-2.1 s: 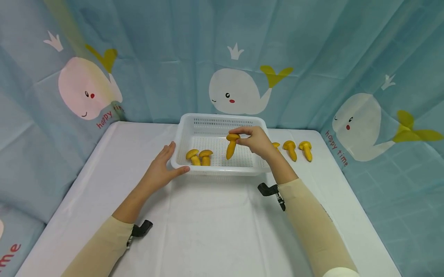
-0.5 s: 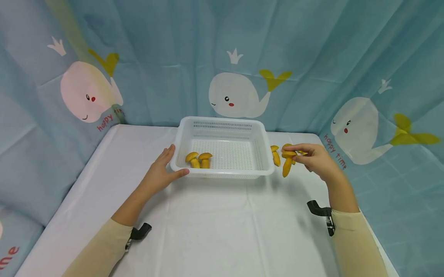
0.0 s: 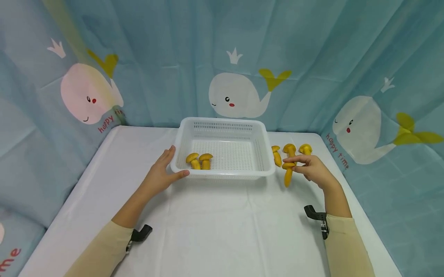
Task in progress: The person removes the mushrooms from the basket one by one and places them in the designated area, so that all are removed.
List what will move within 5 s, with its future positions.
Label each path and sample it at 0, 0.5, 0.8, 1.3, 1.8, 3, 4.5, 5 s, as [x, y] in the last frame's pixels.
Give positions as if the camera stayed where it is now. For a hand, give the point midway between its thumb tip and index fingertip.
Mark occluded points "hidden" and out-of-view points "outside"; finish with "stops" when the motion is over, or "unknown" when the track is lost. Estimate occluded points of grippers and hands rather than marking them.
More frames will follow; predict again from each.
right hand: [285, 165] [283, 168] [280, 168] [279, 169] [281, 169] [281, 142] [203, 150] [199, 154]

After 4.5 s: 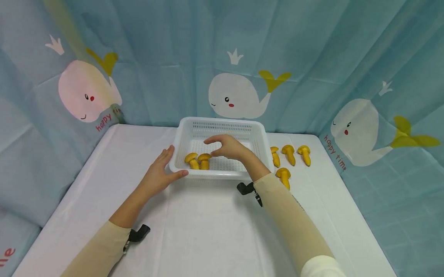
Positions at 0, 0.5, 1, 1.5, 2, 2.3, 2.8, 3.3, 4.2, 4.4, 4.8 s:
yellow mushroom: [205, 162] [205, 162] [204, 161] [205, 161] [206, 153] [210, 146] [225, 143] [247, 146] [289, 163] [295, 165] [300, 169]
right hand: [202, 150] [198, 154] [199, 157] [199, 157] [200, 147] [204, 139] [219, 135] [243, 138] [285, 155] [291, 157] [295, 162]

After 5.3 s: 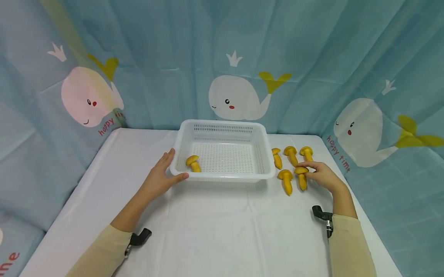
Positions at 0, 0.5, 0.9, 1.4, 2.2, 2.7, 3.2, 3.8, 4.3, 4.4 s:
right hand: [299, 172] [299, 173] [299, 173] [300, 166] [267, 144] [233, 141] [201, 146] [183, 151] [184, 158] [184, 158]

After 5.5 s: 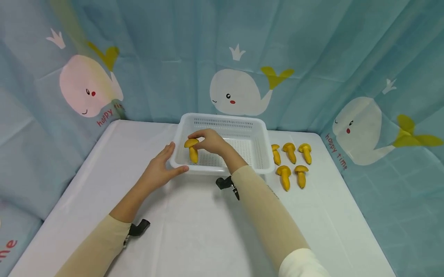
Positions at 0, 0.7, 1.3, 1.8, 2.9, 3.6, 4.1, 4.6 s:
yellow mushroom: [192, 150] [202, 147] [231, 147] [258, 148] [312, 161] [319, 177] stops
right hand: [185, 144] [195, 140] [226, 139] [254, 140] [308, 153] [314, 170] stops

